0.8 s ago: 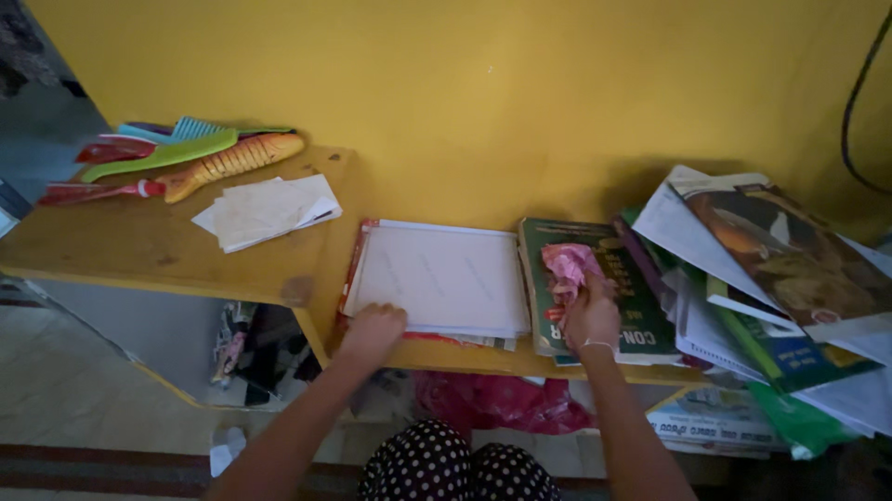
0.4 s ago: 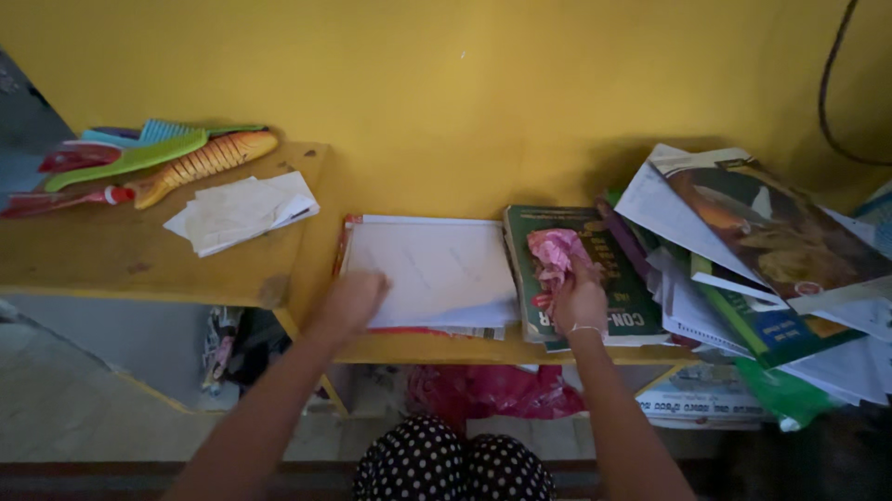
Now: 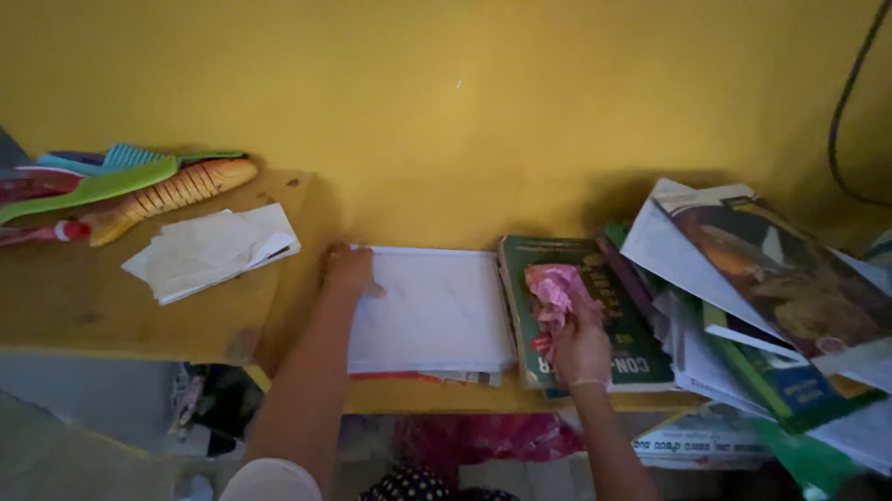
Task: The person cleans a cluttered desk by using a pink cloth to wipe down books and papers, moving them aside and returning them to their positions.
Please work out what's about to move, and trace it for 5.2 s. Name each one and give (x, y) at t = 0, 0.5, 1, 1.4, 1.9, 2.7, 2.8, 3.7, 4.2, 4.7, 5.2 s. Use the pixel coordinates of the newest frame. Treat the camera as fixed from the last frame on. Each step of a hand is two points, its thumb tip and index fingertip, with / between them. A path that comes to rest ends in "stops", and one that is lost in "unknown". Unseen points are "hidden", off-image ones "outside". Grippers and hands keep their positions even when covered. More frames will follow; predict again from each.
pink cloth: (555, 296) (553, 291) (555, 298) (590, 285) (516, 326) (562, 305) (527, 318) (534, 297) (545, 326) (609, 327) (573, 290)
white paper sheet: (426, 309) (424, 302) (416, 318) (393, 320) (531, 329) (525, 324) (529, 327) (553, 312) (554, 311) (559, 309) (550, 305)
left hand: (381, 291)/(367, 253) (380, 287)/(373, 247) (391, 243)/(388, 244) (362, 285)/(352, 265) (487, 355)/(490, 347) (485, 342)/(486, 331) (486, 338)/(489, 334) (491, 336)/(492, 338) (488, 336)/(490, 328) (493, 335)/(495, 330) (490, 334)/(490, 318)
right hand: (568, 314)/(573, 286) (570, 304)/(571, 285) (570, 307)/(569, 277) (603, 278)/(594, 281) (493, 344)/(488, 313) (531, 322)/(528, 296) (502, 335)/(504, 314) (509, 308)/(518, 280) (516, 339)/(528, 308) (583, 330)/(595, 301) (549, 298)/(554, 274)

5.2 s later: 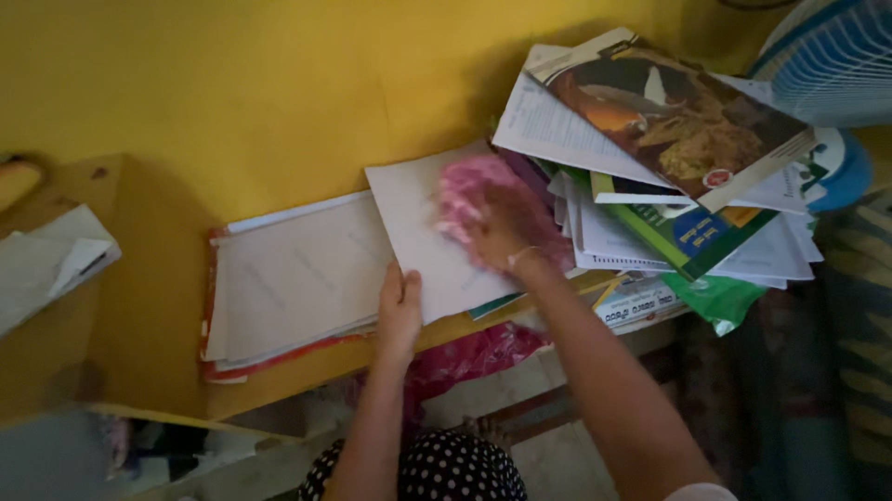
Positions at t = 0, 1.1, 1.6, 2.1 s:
pink cloth: (488, 203) (502, 213) (484, 228) (464, 216)
white paper sheet: (453, 230) (469, 239) (466, 250) (473, 253)
left hand: (412, 274)/(410, 257) (418, 266)/(416, 252) (408, 251)/(407, 249) (423, 257)/(418, 243)
right hand: (464, 219)/(466, 191) (473, 223)/(486, 200) (474, 242)/(464, 207) (439, 238)/(430, 210)

